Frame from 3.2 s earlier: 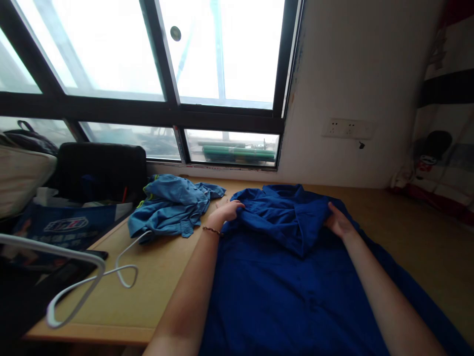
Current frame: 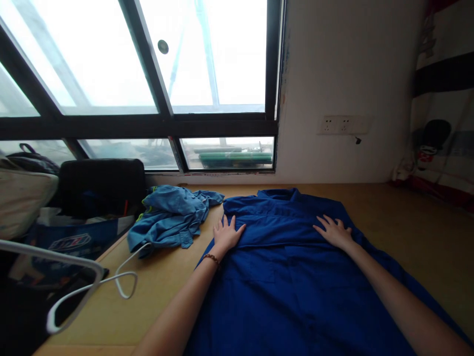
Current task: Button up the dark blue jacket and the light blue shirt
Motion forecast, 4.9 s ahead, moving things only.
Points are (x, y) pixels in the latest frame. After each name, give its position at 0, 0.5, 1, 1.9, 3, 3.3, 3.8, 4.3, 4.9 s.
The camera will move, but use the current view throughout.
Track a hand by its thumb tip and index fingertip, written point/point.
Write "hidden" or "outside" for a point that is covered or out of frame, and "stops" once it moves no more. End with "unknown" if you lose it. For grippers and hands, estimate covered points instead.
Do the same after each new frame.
dark blue jacket: (289, 272) (290, 262) (289, 253) (294, 275) (294, 314) (296, 288) (293, 265) (292, 259) (295, 260)
left hand: (245, 225)/(235, 216) (237, 205)/(230, 201) (239, 197)/(236, 195) (192, 281)/(204, 267) outside (217, 320)/(247, 312) (261, 311)/(273, 305) (268, 253)/(262, 261) (258, 237)/(254, 237)
right hand: (317, 226)/(318, 217) (333, 217)/(337, 210) (333, 201)/(336, 201) (412, 302)/(400, 288) unknown

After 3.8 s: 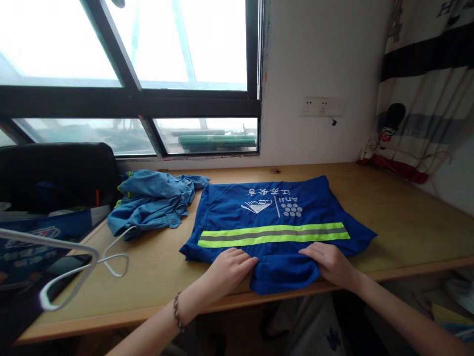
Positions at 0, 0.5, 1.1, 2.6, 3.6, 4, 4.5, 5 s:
dark blue jacket: (274, 225) (276, 220) (279, 222) (277, 218) (291, 221) (341, 221) (359, 208) (334, 195)
left hand: (249, 263)/(258, 258) (253, 220)/(248, 228) (243, 209)/(240, 211) (237, 216)/(234, 203) (298, 287)/(301, 258) (334, 259)/(324, 242) (348, 300)/(361, 281) (331, 284)/(337, 277)
right hand: (312, 258)/(297, 251) (292, 219)/(295, 218) (304, 215)/(303, 215) (313, 256)/(311, 236) (286, 236)/(282, 219) (314, 218)/(319, 206) (337, 207)/(341, 198) (291, 192)/(291, 188)

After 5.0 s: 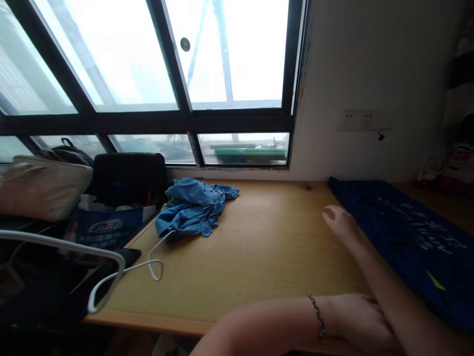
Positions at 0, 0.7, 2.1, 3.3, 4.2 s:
light blue shirt: (193, 206) (194, 203) (279, 236) (273, 236) (281, 262)
left hand: (401, 355)/(407, 347) (213, 215)/(213, 213) (229, 215)/(218, 209) (250, 228)/(255, 221) (246, 229)/(250, 220)
right hand: (330, 214)/(329, 208) (307, 228)/(303, 227) (332, 217)/(338, 213) (300, 260)/(294, 258) outside

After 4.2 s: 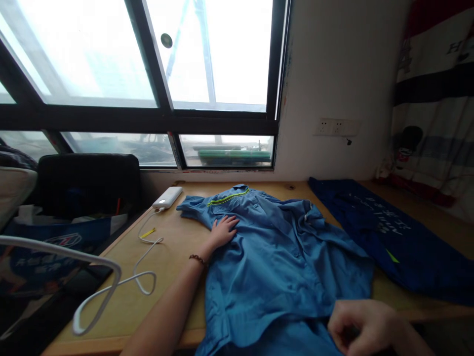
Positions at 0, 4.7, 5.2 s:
right hand: outside (297, 267)/(292, 257) (281, 217)/(280, 214)

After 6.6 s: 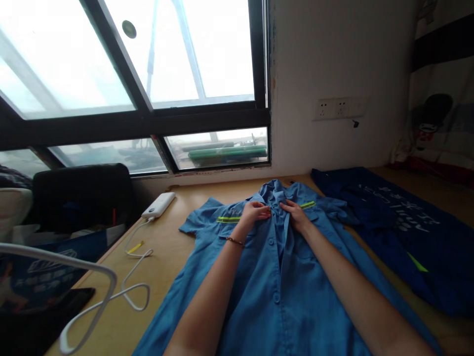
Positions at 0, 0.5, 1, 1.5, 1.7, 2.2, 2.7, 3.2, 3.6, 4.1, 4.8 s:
right hand: (281, 204)/(279, 201) (281, 206)/(277, 204) (275, 210)/(271, 210) (273, 212)/(273, 213) (271, 214)/(273, 214) (269, 216)/(270, 213) (268, 215)/(267, 208) (269, 218)/(267, 208) (269, 218)/(267, 209) stops

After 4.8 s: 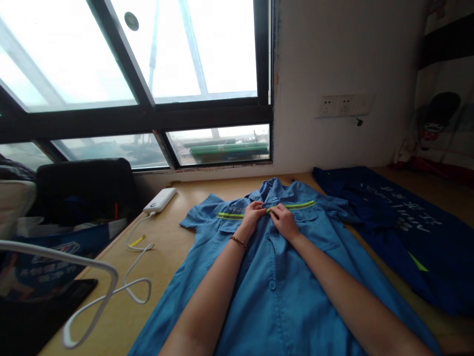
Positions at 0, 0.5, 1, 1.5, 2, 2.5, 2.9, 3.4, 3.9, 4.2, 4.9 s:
left hand: (269, 211)/(264, 205) (268, 209)/(264, 205) (265, 205)/(263, 199) (265, 216)/(267, 204) (267, 225)/(263, 227) (265, 223)/(261, 223) (265, 219)/(263, 224) (267, 221)/(261, 225) (266, 224)/(259, 219) (267, 226)/(259, 217) (269, 228)/(267, 223)
right hand: (272, 213)/(267, 209) (271, 213)/(266, 207) (265, 232)/(269, 229) (279, 222)/(271, 219) (277, 225)/(270, 220) (274, 225)/(266, 222) (267, 232)/(264, 230) (263, 240)/(263, 229) (272, 229)/(269, 222) stops

